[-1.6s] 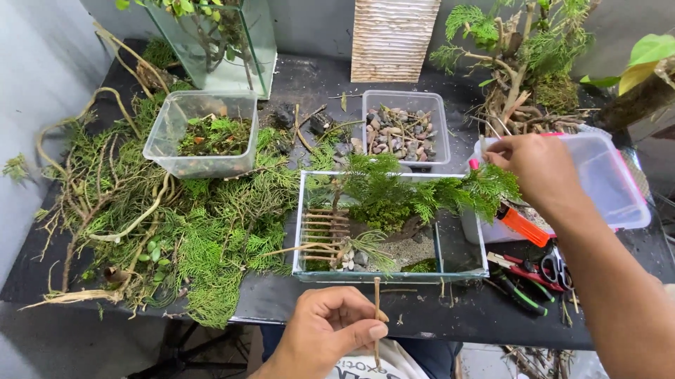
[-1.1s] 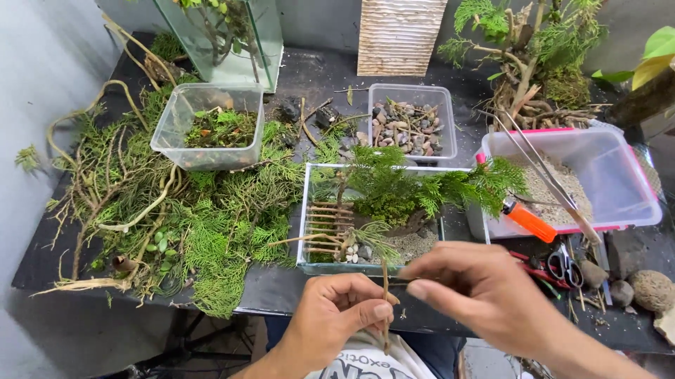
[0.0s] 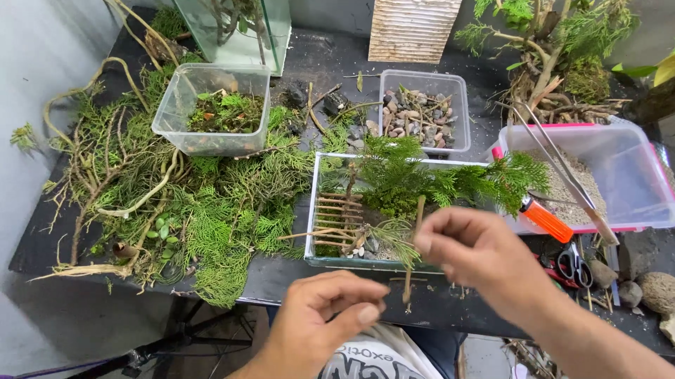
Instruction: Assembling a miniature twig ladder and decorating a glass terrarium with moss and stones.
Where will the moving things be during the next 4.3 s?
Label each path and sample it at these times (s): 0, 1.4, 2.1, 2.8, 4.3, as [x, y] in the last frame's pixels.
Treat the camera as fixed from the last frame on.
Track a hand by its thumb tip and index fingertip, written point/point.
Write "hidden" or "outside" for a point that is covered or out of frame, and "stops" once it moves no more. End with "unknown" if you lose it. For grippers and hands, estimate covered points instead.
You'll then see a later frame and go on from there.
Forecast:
thin straight brown twig: [415, 249] [360, 216] [356, 219] stops
left hand: [376, 309]/[386, 295] [343, 248]/[344, 238] [346, 251]/[346, 240] [341, 260]/[347, 241] [344, 260]/[344, 246]
right hand: [415, 246]/[417, 252] [362, 204]/[366, 218] [356, 207]/[362, 221] [354, 208]/[360, 222] [354, 209]/[357, 227]

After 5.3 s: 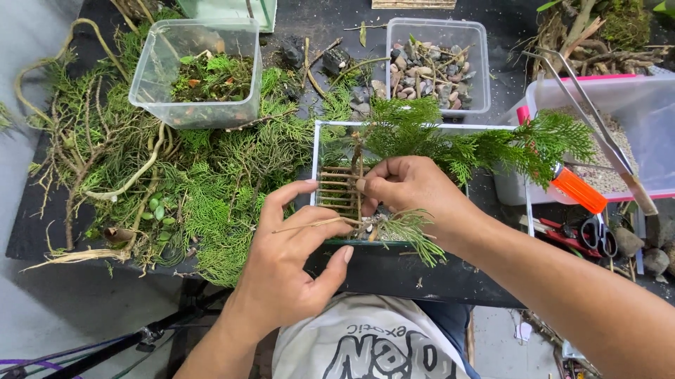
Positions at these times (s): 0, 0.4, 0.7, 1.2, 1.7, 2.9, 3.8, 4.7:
left hand: [347, 247]/[349, 229] [358, 235]/[357, 224] [338, 233]/[353, 217] [344, 233]/[346, 162] [354, 234]/[345, 145] [355, 234]/[343, 135] stops
right hand: [360, 183]/[366, 205] [361, 184]/[364, 202] [360, 183]/[364, 202] [359, 183]/[364, 199] [363, 172]/[363, 190] [354, 188]/[369, 210] stops

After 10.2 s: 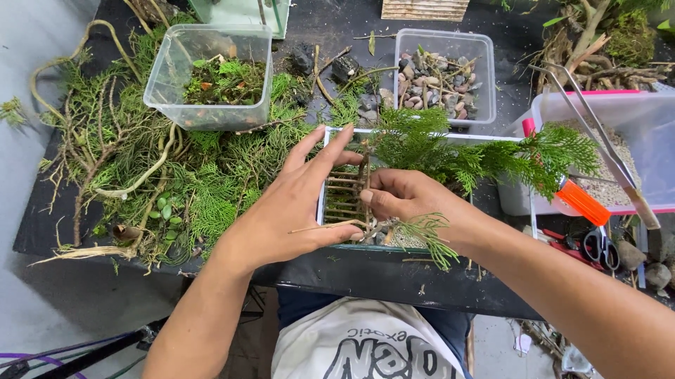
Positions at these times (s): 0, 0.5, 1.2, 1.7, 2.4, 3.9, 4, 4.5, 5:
right hand: [360, 194]/[374, 211] [360, 195]/[375, 211] [360, 194]/[375, 212] [360, 194]/[375, 212] [360, 193]/[375, 212] [386, 190]/[398, 203] [390, 199]/[403, 211] [433, 214]/[434, 210] [447, 205]/[449, 208]

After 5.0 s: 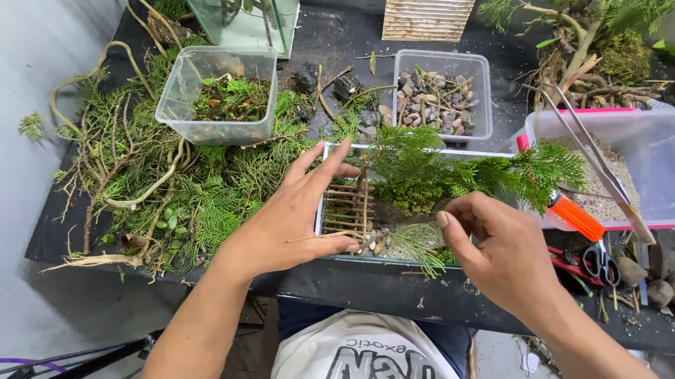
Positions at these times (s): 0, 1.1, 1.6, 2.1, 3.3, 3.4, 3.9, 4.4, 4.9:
left hand: [357, 245]/[348, 140] [357, 246]/[347, 138] [359, 246]/[346, 138] [360, 244]/[348, 138] [357, 245]/[352, 141] [356, 244]/[352, 141] [357, 246]/[352, 141] [352, 233]/[347, 140] [341, 244]/[333, 154]
right hand: [442, 219]/[445, 222] [454, 244]/[377, 221] [397, 222]/[391, 208] [404, 216]/[398, 205] [374, 228]/[376, 241] [372, 230]/[377, 245] [379, 231]/[377, 244] [388, 224]/[388, 223] [411, 229]/[406, 214]

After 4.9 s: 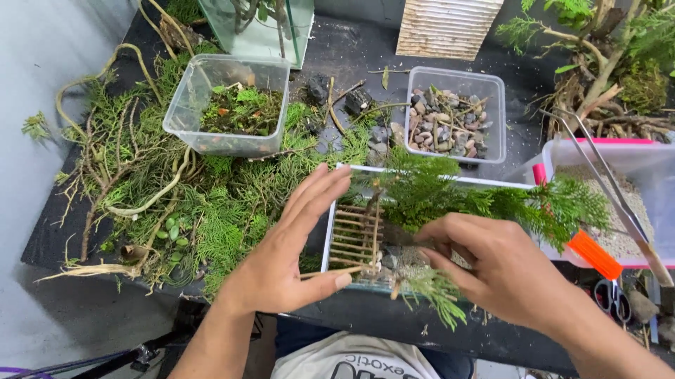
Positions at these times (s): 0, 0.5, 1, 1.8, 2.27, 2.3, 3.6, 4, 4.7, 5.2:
left hand: [351, 278]/[347, 182] [358, 284]/[357, 175] [366, 281]/[365, 166] [369, 274]/[367, 152] [367, 272]/[368, 152] [366, 271]/[368, 151] [368, 274]/[372, 155] [367, 274]/[372, 156] [363, 274]/[366, 154] [359, 277]/[364, 166]
right hand: [422, 260]/[416, 243] [422, 263]/[419, 250] [382, 272]/[387, 282] [383, 289]/[387, 296] [382, 291]/[388, 295] [382, 291]/[389, 295] [389, 286]/[390, 291] [391, 287]/[392, 291] [385, 237]/[391, 258] [382, 210]/[396, 241]

